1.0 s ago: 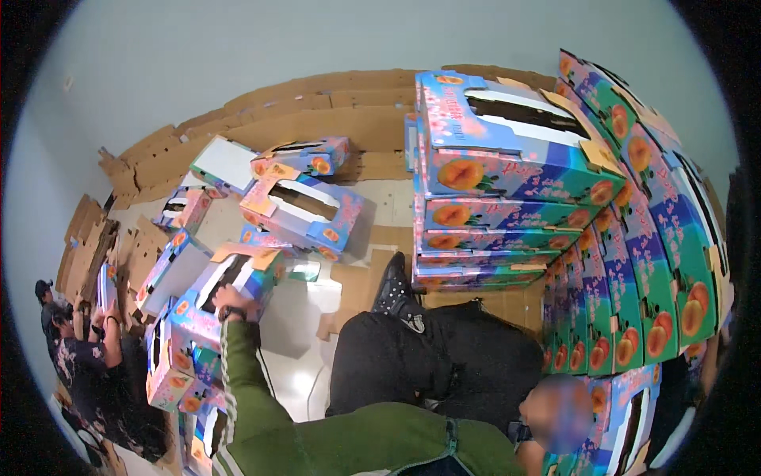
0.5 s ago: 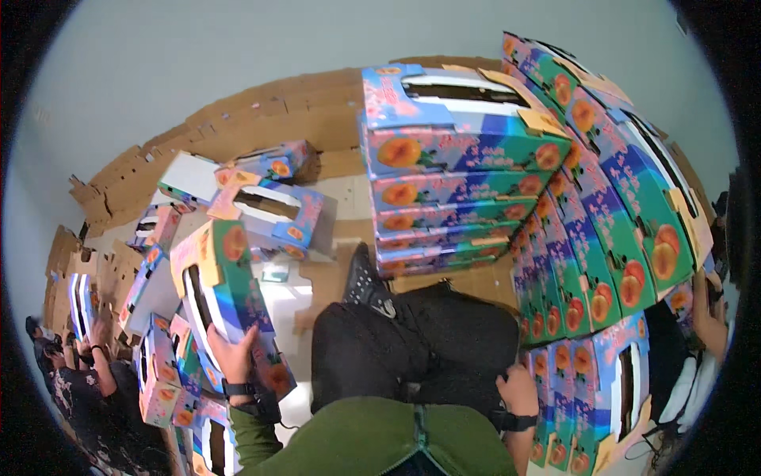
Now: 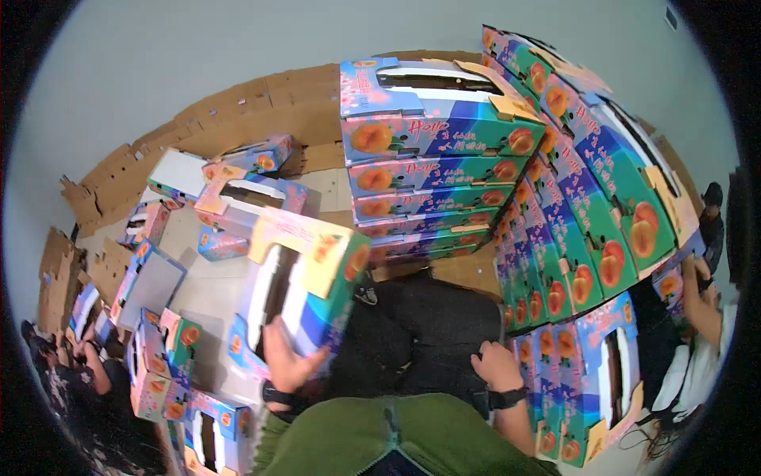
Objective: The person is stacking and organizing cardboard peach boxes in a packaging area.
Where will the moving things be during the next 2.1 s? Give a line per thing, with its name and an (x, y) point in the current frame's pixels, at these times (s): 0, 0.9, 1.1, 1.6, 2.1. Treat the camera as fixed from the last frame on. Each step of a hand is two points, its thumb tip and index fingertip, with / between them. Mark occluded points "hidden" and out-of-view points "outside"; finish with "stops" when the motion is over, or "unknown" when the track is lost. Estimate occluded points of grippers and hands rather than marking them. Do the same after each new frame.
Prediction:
colorful cardboard peach box: (297, 295) (329, 318) stops
left hand: (324, 347)/(285, 321) (363, 369)/(336, 335) (366, 369)/(338, 335) (362, 365)/(335, 332) (368, 369)/(341, 335)
right hand: (473, 358)/(486, 352) (453, 349)/(454, 342) (493, 386)/(495, 374) (490, 335)/(491, 329) (518, 375)/(519, 368)

